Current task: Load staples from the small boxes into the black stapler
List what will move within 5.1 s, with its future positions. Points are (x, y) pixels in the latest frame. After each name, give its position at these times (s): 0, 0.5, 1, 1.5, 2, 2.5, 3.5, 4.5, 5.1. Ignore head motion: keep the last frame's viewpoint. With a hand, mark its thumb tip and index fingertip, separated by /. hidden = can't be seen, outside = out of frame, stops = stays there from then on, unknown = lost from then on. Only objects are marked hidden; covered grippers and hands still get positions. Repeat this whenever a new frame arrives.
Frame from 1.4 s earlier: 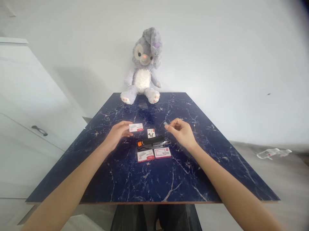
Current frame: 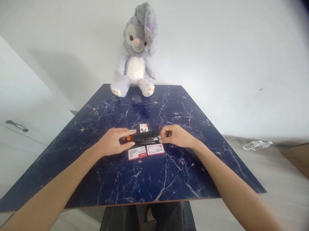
right hand: (162, 141)/(164, 140) (167, 140)/(169, 139) (160, 141)/(162, 139) (159, 141)/(160, 139) (160, 140)/(158, 139) (160, 135)/(157, 136) (162, 139)/(158, 139) (161, 137)/(158, 138) (162, 137)/(162, 135)

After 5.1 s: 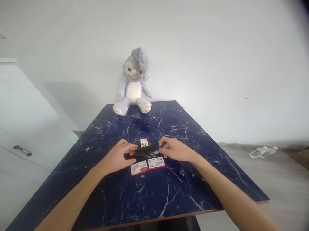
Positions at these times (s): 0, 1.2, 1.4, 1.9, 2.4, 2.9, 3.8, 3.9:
black stapler with orange button: (144, 152) (146, 148) (146, 148) (152, 145) (154, 147) stops
red and white staple box: hidden hidden hidden (129, 148) (129, 148) (130, 154) (138, 161) (138, 161)
red and white staple box: (140, 167) (140, 167) (140, 167) (140, 167) (141, 162) (123, 184) stops
staple box with red-bordered label: (156, 162) (156, 162) (156, 162) (156, 162) (164, 165) (162, 166) hidden hidden
left hand: (134, 159)/(137, 147) (143, 157)/(143, 144) (138, 159)/(142, 143) (145, 169)/(149, 160) (142, 161)/(144, 150) (131, 160)/(137, 149) (138, 175)/(140, 155) (140, 175)/(143, 147)
right hand: (161, 150)/(161, 147) (157, 151)/(156, 133) (155, 146)/(156, 134) (151, 152)/(155, 131) (156, 162)/(160, 148) (163, 177)/(163, 171) (156, 150)/(155, 144) (154, 152)/(156, 141)

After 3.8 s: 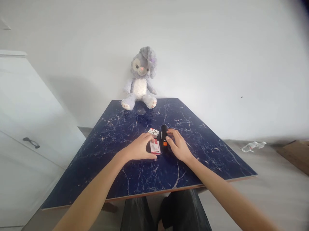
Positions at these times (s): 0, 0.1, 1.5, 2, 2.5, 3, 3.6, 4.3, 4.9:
black stapler with orange button: (164, 136) (164, 137) (164, 136) (164, 134) (163, 135) (163, 136) (167, 132) (199, 120) (201, 120)
red and white staple box: (154, 146) (154, 147) (163, 143) (161, 143) (161, 144) (161, 144) (165, 140) (199, 124) (201, 125)
red and white staple box: (156, 153) (156, 153) (169, 150) (165, 151) (162, 152) (162, 152) (166, 148) (200, 129) (202, 131)
small white box with black picture: (154, 132) (154, 132) (154, 132) (154, 132) (155, 132) (160, 134) (164, 131) (196, 119) (199, 120)
left hand: (155, 157)/(154, 142) (156, 158)/(156, 135) (166, 152)/(165, 135) (164, 154)/(161, 131) (152, 134)/(159, 130) (154, 147)/(155, 129) (166, 150)/(160, 130) (200, 134)/(195, 120) (201, 132)/(200, 122)
right hand: (169, 138)/(167, 133) (167, 139)/(167, 131) (170, 140)/(168, 131) (171, 139)/(169, 130) (170, 139)/(169, 130) (170, 140)/(168, 130) (175, 137)/(172, 128) (206, 123)/(204, 119) (206, 124)/(206, 121)

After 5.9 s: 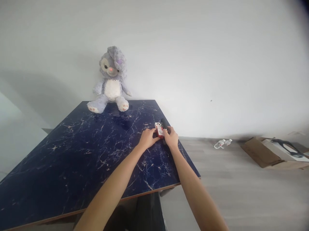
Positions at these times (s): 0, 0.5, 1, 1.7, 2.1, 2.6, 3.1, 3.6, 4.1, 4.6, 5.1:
black stapler with orange button: (165, 126) (164, 125) (163, 126) (132, 129) (86, 134) (90, 133) (89, 137) (90, 136) (90, 136) (84, 141) (87, 144)
red and white staple box: (160, 130) (160, 130) (160, 130) (128, 134) (80, 136) (78, 136) (77, 137) (66, 134) (70, 131) (69, 131) (68, 134)
red and white staple box: (161, 136) hidden hidden hidden hidden hidden hidden (80, 139) stops
small white box with black picture: (158, 125) (158, 125) (158, 126) (131, 127) (90, 127) (91, 129) stops
left hand: (161, 138)/(159, 129) (161, 136)/(158, 131) (160, 137)/(157, 126) (128, 139)/(130, 130) (82, 144)/(86, 133) (81, 141)/(79, 131) (78, 139)/(76, 133) (64, 134)/(65, 133) (65, 134)/(69, 131) (60, 136)/(65, 132) (61, 137)/(65, 133)
right hand: (166, 130)/(167, 127) (166, 129)/(167, 128) (164, 128)/(165, 129) (132, 133)/(134, 132) (86, 144)/(90, 138) (100, 135)/(100, 126) (109, 134)/(104, 133) (109, 136)/(102, 133) (107, 136)/(102, 132) (102, 139)/(100, 138) (105, 145)/(103, 145)

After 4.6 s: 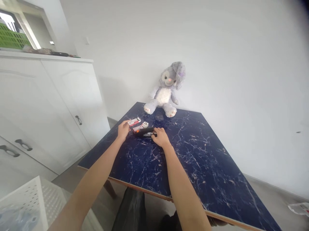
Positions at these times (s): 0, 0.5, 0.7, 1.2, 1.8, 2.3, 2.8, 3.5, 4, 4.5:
black stapler with orange button: (145, 132) (149, 135) (151, 136) (147, 133) (147, 133) (147, 133) (147, 133) (147, 133) (147, 133) (149, 135)
red and white staple box: (134, 121) (133, 124) (134, 123) (154, 125) (164, 137) (166, 138) (166, 137) (167, 136) (167, 135) (136, 136)
left hand: (130, 123)/(131, 121) (130, 124)/(130, 122) (131, 123)/(131, 122) (150, 124)/(151, 121) (159, 134)/(161, 133) (161, 135)/(161, 134) (161, 135)/(162, 135) (163, 136)/(163, 132) (165, 142)/(164, 135) (139, 122)/(141, 126)
right hand: (155, 135)/(154, 134) (158, 141)/(156, 140) (160, 140)/(158, 139) (172, 132)/(172, 131) (173, 138)/(172, 138) (174, 136)/(174, 136) (175, 136)/(174, 135) (177, 135)/(175, 133) (173, 136)/(170, 133) (164, 141)/(165, 139)

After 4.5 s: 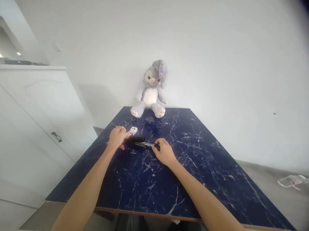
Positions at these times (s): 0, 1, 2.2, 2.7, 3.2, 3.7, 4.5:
black stapler with orange button: (138, 142) (145, 141) (152, 136) stops
red and white staple box: (122, 146) (114, 148) (114, 148) (141, 139) (139, 139) (139, 139) (129, 138)
left hand: (123, 129)/(127, 134) (138, 137)/(143, 136) (126, 137)/(125, 130) (140, 145)/(140, 135) (132, 142)/(135, 133) (130, 141)/(132, 135) (133, 139)/(129, 134)
right hand: (155, 146)/(156, 143) (148, 150)/(151, 132) (154, 142)/(156, 138) (154, 142)/(155, 135) (155, 143)/(155, 136) (156, 143)/(156, 135) (160, 139)/(163, 132)

